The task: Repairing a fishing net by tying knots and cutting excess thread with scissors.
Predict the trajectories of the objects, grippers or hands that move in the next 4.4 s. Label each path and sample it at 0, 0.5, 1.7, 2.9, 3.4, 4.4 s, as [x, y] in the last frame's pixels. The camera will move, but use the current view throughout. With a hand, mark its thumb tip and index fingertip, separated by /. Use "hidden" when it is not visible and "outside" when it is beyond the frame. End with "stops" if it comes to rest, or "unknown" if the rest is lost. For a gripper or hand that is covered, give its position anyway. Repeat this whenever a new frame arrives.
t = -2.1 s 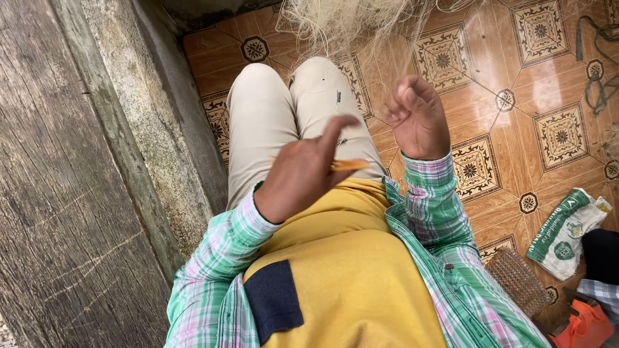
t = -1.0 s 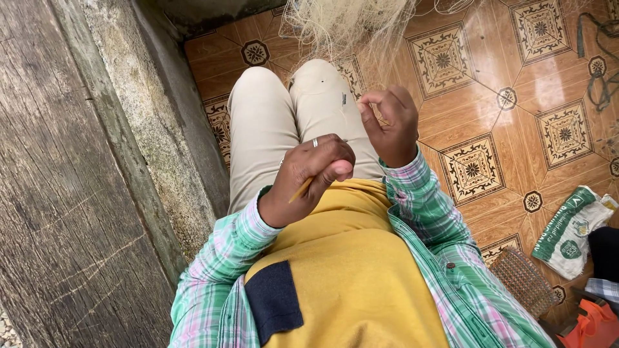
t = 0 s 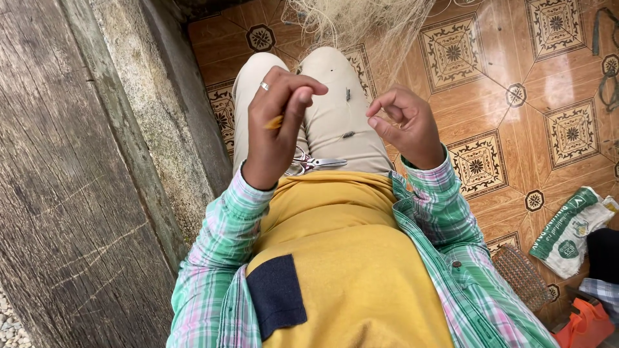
orange netting needle: [278, 122] [322, 119] [357, 172] [318, 112] [318, 116] [301, 143]
pale nylon fishing net: [366, 19] [360, 18] [363, 22] [365, 25] [366, 28] [358, 30]
left hand: [306, 87]/[324, 86] [352, 122]/[349, 119] [393, 167]/[386, 172] [359, 116]/[357, 111] [358, 114]/[354, 111] [297, 143]/[302, 141]
right hand: [370, 121]/[371, 112] [359, 113]/[360, 106] [405, 101]/[403, 90] [378, 108]/[357, 96] [367, 106]/[363, 99] [350, 88]/[354, 91]

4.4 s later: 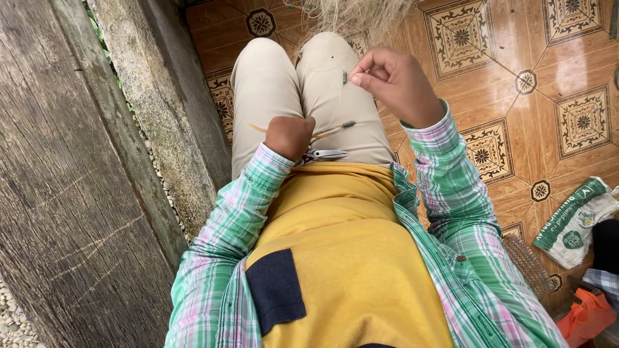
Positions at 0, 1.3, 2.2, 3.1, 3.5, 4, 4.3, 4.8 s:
orange netting needle: [302, 133] [316, 121] [318, 119] [318, 119] [319, 118] [311, 111] [305, 109] [300, 105]
metal scissors: [315, 155] [357, 110] [359, 100] [356, 99] [355, 96] [344, 90] [342, 85] [336, 83]
pale nylon fishing net: [360, 15] [371, 1] outside outside outside outside stops
left hand: [298, 134]/[303, 132] [345, 133]/[346, 106] [347, 120]/[344, 102] [340, 120]/[335, 103] [340, 118]/[335, 99] [338, 105]/[335, 83] [336, 98]/[330, 77] [332, 90]/[326, 73]
right hand: [351, 77]/[356, 80] [411, 65]/[400, 62] [405, 65]/[393, 54] [406, 58]/[400, 49] [393, 63]/[389, 55] [395, 64]/[388, 72] [390, 72]/[384, 84] [385, 77]/[372, 79]

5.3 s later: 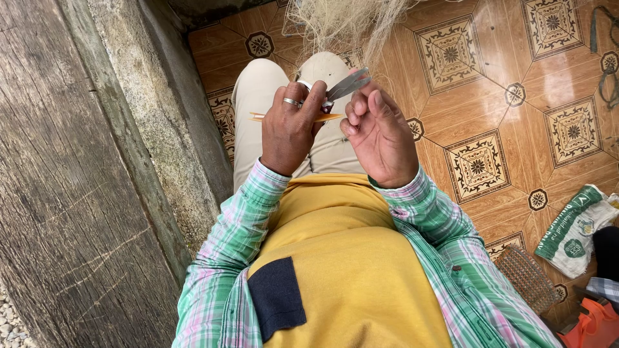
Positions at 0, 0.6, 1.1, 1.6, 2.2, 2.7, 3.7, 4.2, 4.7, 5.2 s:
orange netting needle: [298, 117] [301, 117] [316, 148] [325, 147] [319, 90] [286, 83] [291, 91] [314, 104] [297, 90] [308, 105]
metal scissors: [330, 97] [329, 97] [325, 163] [320, 167] stops
pale nylon fishing net: [348, 21] [347, 22] [350, 22] [361, 15] [362, 2] outside [357, 14] [359, 21] stops
left hand: [328, 104]/[323, 88] [330, 105]/[324, 90] [311, 169]/[320, 150] [325, 164]/[333, 149] [352, 104]/[351, 92] [311, 83]/[313, 86] [314, 95]/[309, 96] [335, 115]/[329, 114] [316, 92]/[313, 94] [335, 103]/[338, 95]
right hand: [375, 93]/[355, 83] [375, 92]/[356, 79] [386, 81]/[371, 69] [398, 89]/[382, 75] [384, 108]/[364, 97] [399, 108]/[391, 81] [372, 104]/[372, 93] [363, 103]/[365, 93] [361, 113]/[364, 109] [367, 116]/[368, 111]

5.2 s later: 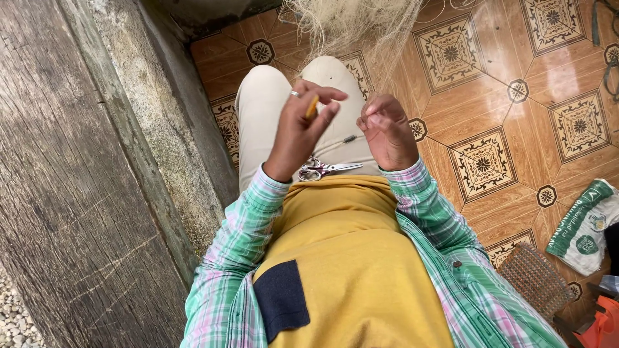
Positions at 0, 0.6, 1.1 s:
orange netting needle: [311, 107] [268, 119] [323, 135]
left hand: [338, 104]/[341, 97] [295, 104]/[301, 79] [348, 120]/[353, 106]
right hand: [370, 117]/[371, 112] [367, 113]/[369, 111] [356, 123]/[361, 122]

